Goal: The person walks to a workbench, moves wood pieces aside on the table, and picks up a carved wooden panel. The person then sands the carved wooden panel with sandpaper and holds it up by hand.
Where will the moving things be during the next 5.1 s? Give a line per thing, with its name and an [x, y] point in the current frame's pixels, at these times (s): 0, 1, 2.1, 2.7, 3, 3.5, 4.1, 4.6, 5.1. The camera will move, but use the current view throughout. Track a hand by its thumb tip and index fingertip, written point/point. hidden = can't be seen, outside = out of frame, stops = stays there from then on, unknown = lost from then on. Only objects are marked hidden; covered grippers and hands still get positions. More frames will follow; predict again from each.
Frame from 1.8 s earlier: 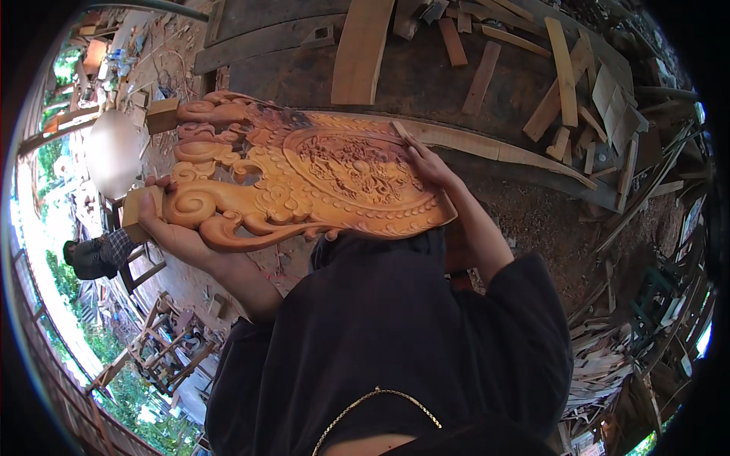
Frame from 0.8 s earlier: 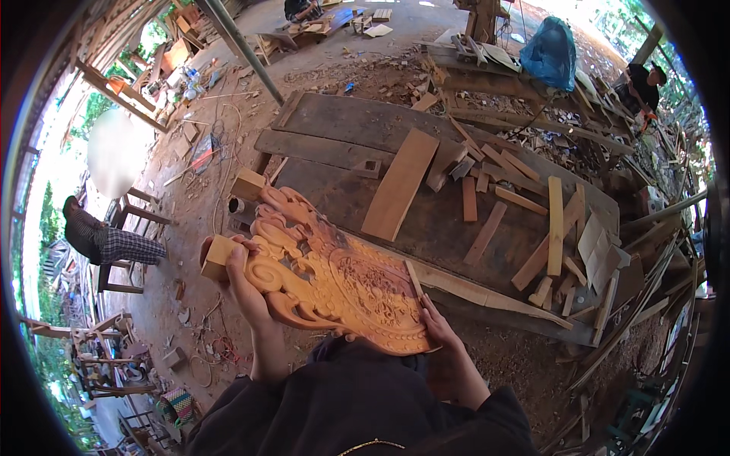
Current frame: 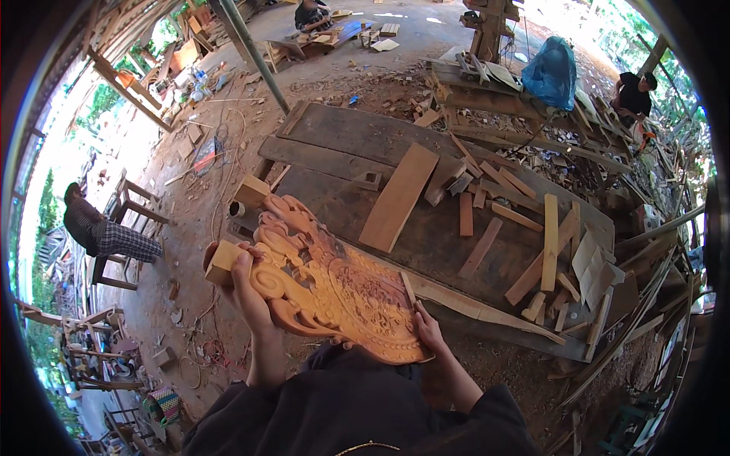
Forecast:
left hand: [239, 256]/[238, 246] [241, 259]/[223, 247] [244, 263]/[223, 248] [242, 261]/[234, 247] [244, 260]/[229, 247] [245, 260]/[231, 246] [243, 258]/[234, 245] [243, 261]/[243, 251] [244, 262]/[237, 250]
right hand: [417, 314]/[417, 302] [415, 307]/[418, 300] [399, 269]/[400, 266] stops

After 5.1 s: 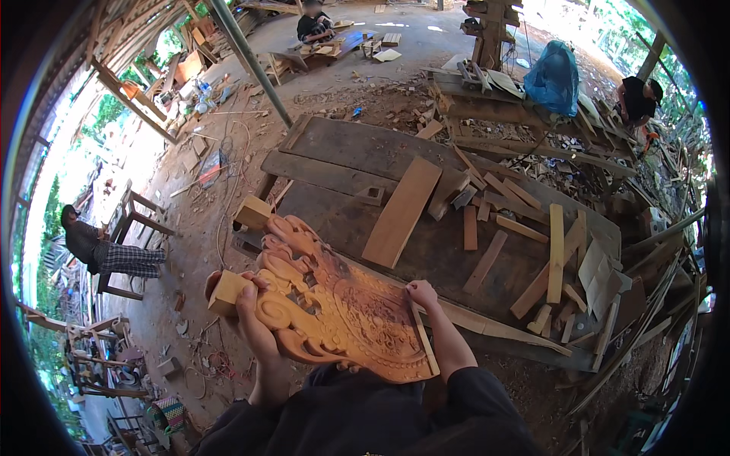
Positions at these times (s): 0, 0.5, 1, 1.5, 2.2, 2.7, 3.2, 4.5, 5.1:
carved wooden panel: [335, 308] [336, 308] [337, 307] [332, 307] [333, 306] [329, 308] [331, 311] [348, 313] [351, 315]
left hand: [244, 289]/[237, 276] [245, 290]/[232, 273] [249, 290]/[228, 272] [249, 291]/[224, 272] [242, 292]/[227, 276] [240, 286]/[226, 272] [237, 284]/[232, 276] [244, 296]/[232, 293] [249, 296]/[243, 294]
right hand: [406, 285]/[407, 286] [410, 299]/[410, 294] [409, 314]/[415, 303] [416, 341]/[421, 324] [412, 309]/[417, 301] [427, 350]/[431, 335] [450, 359]/[450, 347] [458, 320]/[451, 312] [425, 296]/[415, 291]

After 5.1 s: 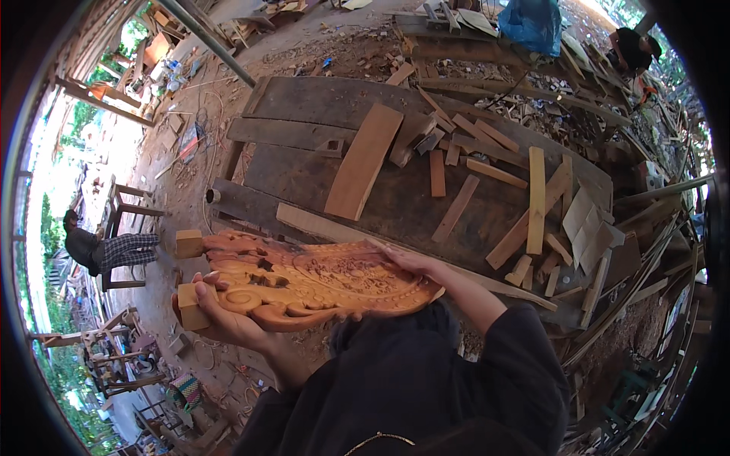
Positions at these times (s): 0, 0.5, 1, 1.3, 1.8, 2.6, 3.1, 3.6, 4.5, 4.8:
left hand: [197, 287]/[195, 285] [197, 286]/[185, 282] [193, 286]/[190, 279] [190, 289]/[192, 282] [191, 286]/[189, 280] [173, 311]/[175, 281] [176, 316]/[179, 287] [172, 308]/[179, 280] [169, 316]/[174, 281] [173, 324]/[177, 290]
right hand: [390, 251]/[383, 245] [431, 282]/[425, 272] [385, 258]/[385, 246] [373, 245]/[373, 235] [409, 273]/[405, 262] [442, 283]/[435, 270] [415, 263]/[408, 257] unknown

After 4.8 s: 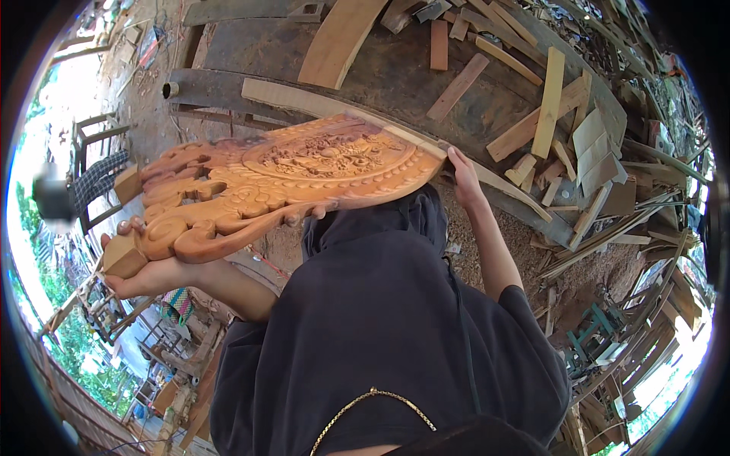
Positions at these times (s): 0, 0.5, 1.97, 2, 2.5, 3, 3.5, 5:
carved wooden panel: [279, 182] [288, 186] [286, 159] [286, 159] [292, 153] [284, 151] [288, 145] [278, 140]
left hand: [108, 282]/[106, 232] [123, 287]/[118, 252] [103, 261]/[113, 229] [104, 260]/[113, 228] [109, 249]/[113, 218] [100, 242]/[107, 210] [94, 230]/[106, 203] [92, 206]/[103, 178]
right hand: [450, 149]/[439, 146] [458, 108]/[452, 106] [464, 101]/[461, 89] [466, 100]/[464, 88] [467, 105]/[465, 92] [463, 117]/[460, 100] [469, 107]/[457, 101] [457, 117]/[452, 99]

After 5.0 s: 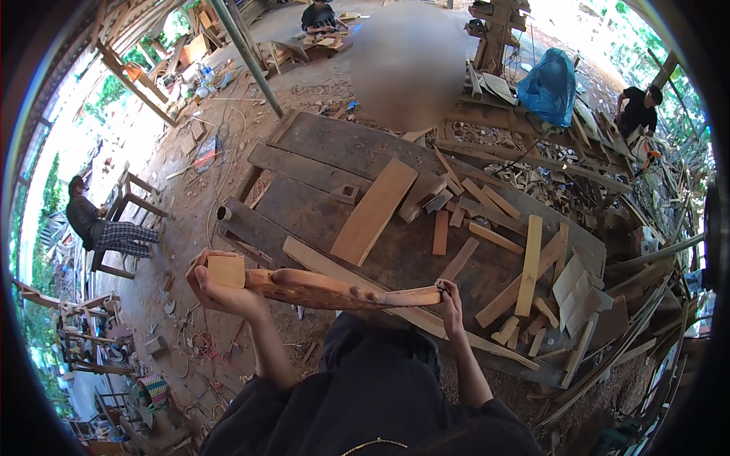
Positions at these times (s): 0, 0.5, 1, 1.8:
carved wooden panel: [319, 292] [328, 289] [344, 291] [341, 292]
left hand: [196, 270]/[208, 259] [196, 263]/[210, 251] [209, 264]/[218, 250] [239, 270]/[247, 256]
right hand: [442, 291]/[439, 278] [429, 296]/[428, 280] [435, 290]/[435, 278] [444, 275]/[437, 278]

